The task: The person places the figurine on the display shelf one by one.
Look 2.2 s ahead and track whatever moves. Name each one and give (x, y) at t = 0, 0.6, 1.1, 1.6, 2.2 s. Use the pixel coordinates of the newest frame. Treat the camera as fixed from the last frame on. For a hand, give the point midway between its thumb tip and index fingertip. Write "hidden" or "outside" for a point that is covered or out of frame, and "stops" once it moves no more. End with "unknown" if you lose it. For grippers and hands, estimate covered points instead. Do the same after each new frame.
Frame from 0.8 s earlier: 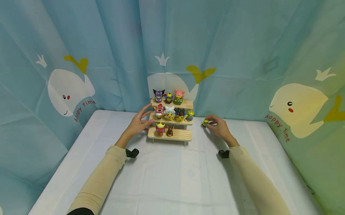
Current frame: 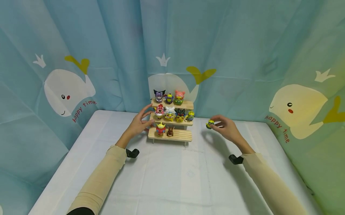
small green alien figurine: (210, 124) (210, 128) (200, 129) (187, 130) (181, 131)
right hand: (217, 123) (217, 128) (207, 128) (194, 129) (187, 130)

